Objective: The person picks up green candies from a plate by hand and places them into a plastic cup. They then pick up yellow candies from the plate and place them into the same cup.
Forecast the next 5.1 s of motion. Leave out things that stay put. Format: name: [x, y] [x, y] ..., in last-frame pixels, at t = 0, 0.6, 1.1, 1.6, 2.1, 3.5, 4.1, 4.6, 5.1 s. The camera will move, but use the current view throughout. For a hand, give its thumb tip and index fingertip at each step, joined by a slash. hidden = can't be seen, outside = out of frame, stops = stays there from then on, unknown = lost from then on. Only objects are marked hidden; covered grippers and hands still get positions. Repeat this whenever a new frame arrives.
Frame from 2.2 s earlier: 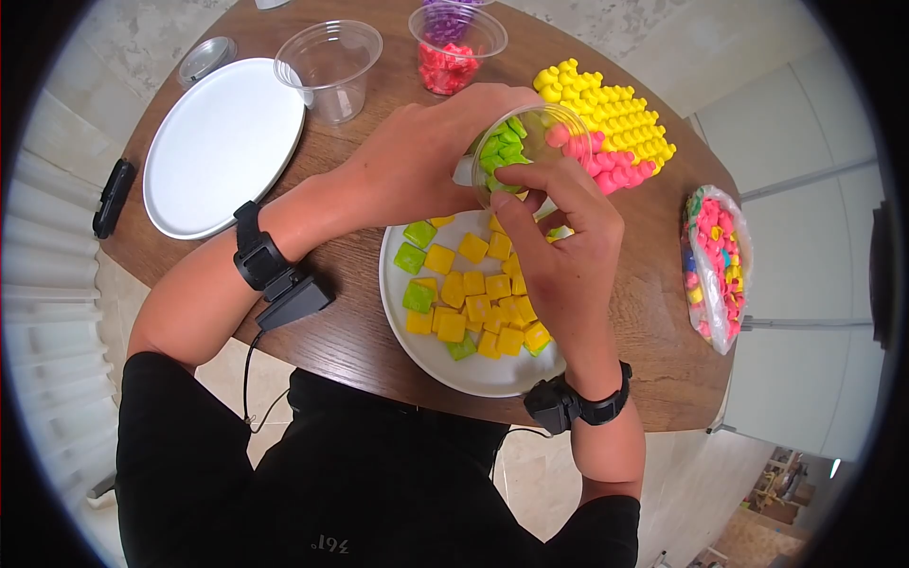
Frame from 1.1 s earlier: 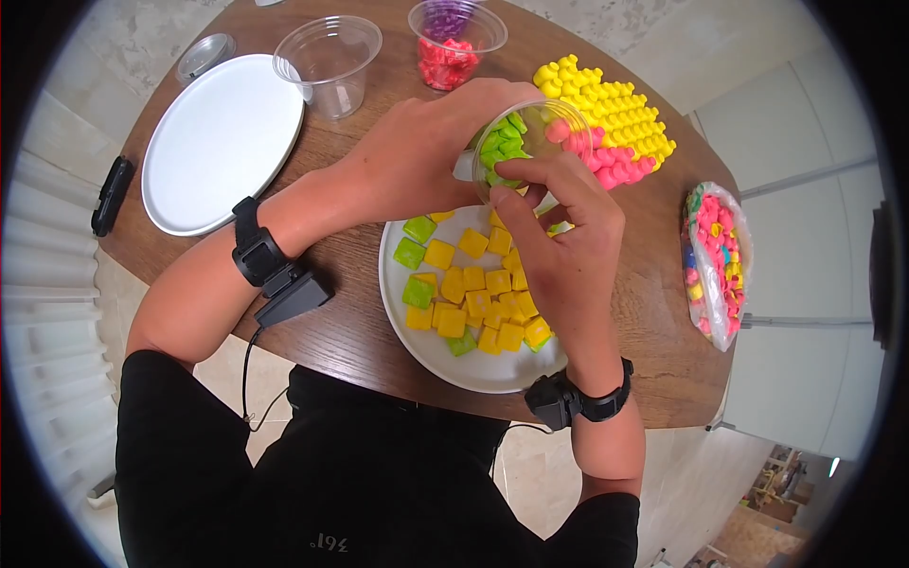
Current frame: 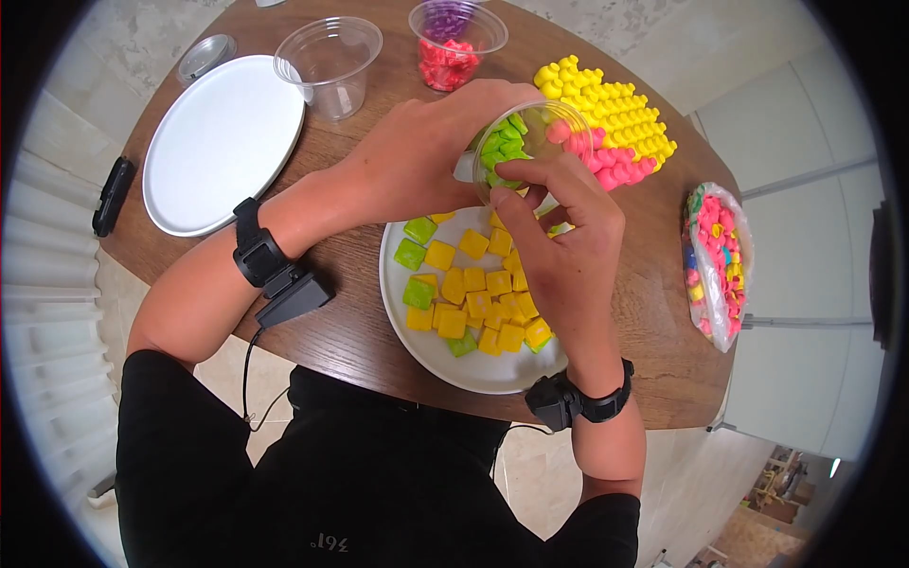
clear plastic cup of green candies: [524, 153] [524, 154] [525, 154] [525, 154] [526, 152] [449, 117] [446, 119] [502, 138] [514, 136]
left hand: [480, 186]/[535, 101] [478, 187]/[534, 101] [480, 188]/[536, 101] [479, 187]/[535, 100] [488, 189]/[535, 97] [442, 161]/[450, 89] [441, 159]/[451, 93] [491, 183]/[516, 89] [499, 176]/[518, 81]
right hand: [499, 196]/[506, 178] [499, 196]/[506, 178] [498, 196]/[507, 177] [501, 196]/[505, 173] [509, 191]/[512, 168] [544, 291]/[543, 266] [560, 271]/[569, 260] [596, 197]/[593, 187] [541, 196]/[540, 179]

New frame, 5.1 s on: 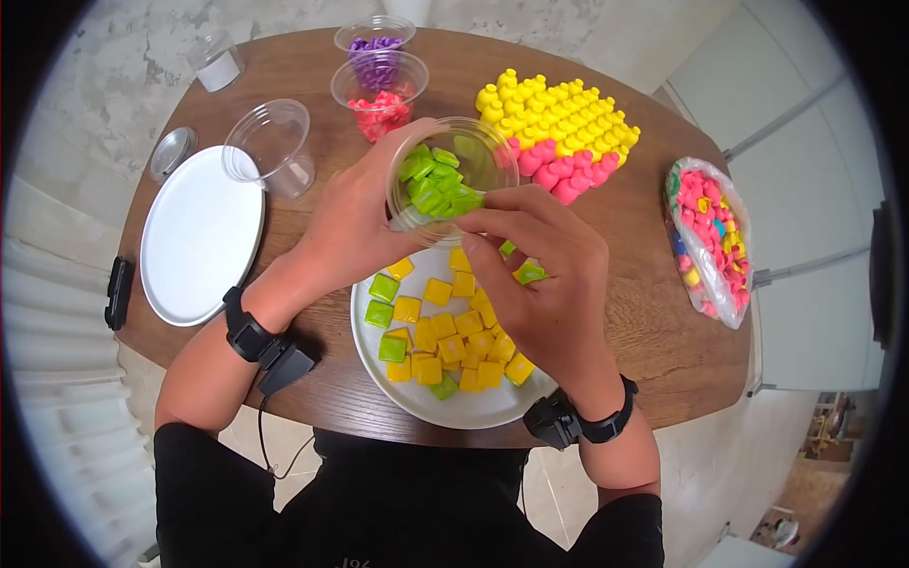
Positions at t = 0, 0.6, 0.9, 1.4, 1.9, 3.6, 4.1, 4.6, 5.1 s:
green square candy: [467, 200] [485, 176] [484, 176] [485, 177] [485, 178] hidden [478, 184] stops
left hand: [447, 222]/[439, 124] [433, 227]/[438, 121] stops
right hand: [476, 241]/[468, 226] [484, 226]/[481, 195] stops

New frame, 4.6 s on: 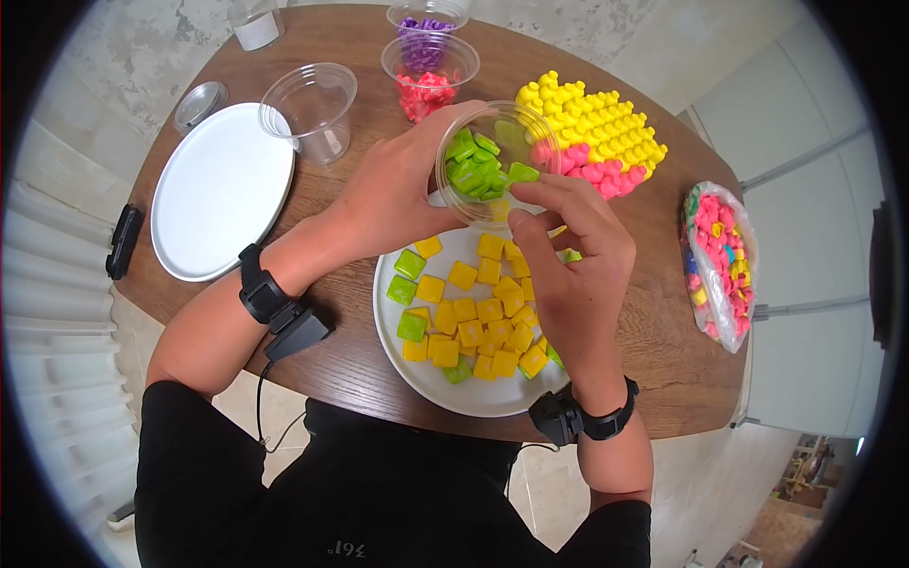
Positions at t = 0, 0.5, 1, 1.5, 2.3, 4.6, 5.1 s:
green square candy: [523, 174] [523, 176] [519, 179] [517, 182] [511, 185] [505, 189] [503, 190]

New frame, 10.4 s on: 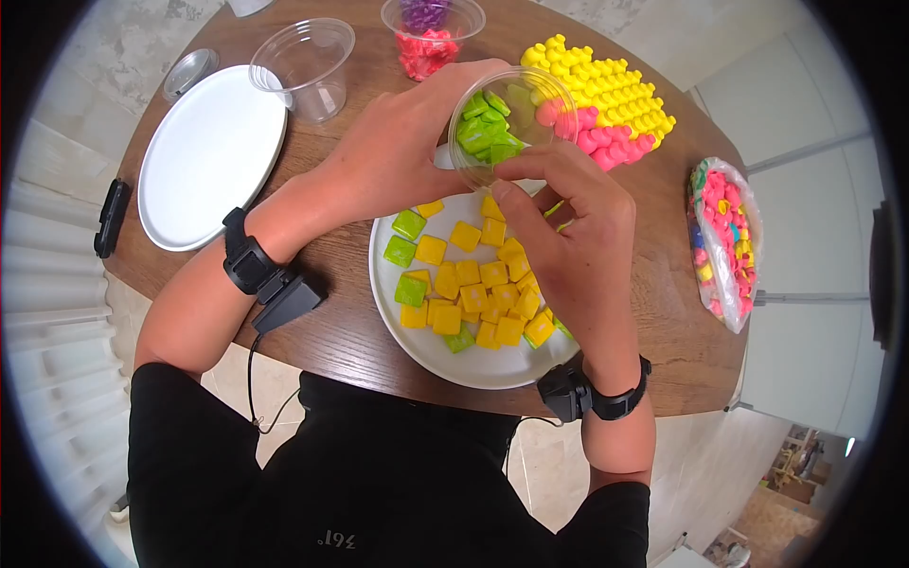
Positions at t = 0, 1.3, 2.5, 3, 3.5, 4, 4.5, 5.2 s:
green square candy: [504, 152] hidden hidden [503, 156] [504, 155] [509, 145] [520, 122] [507, 148]

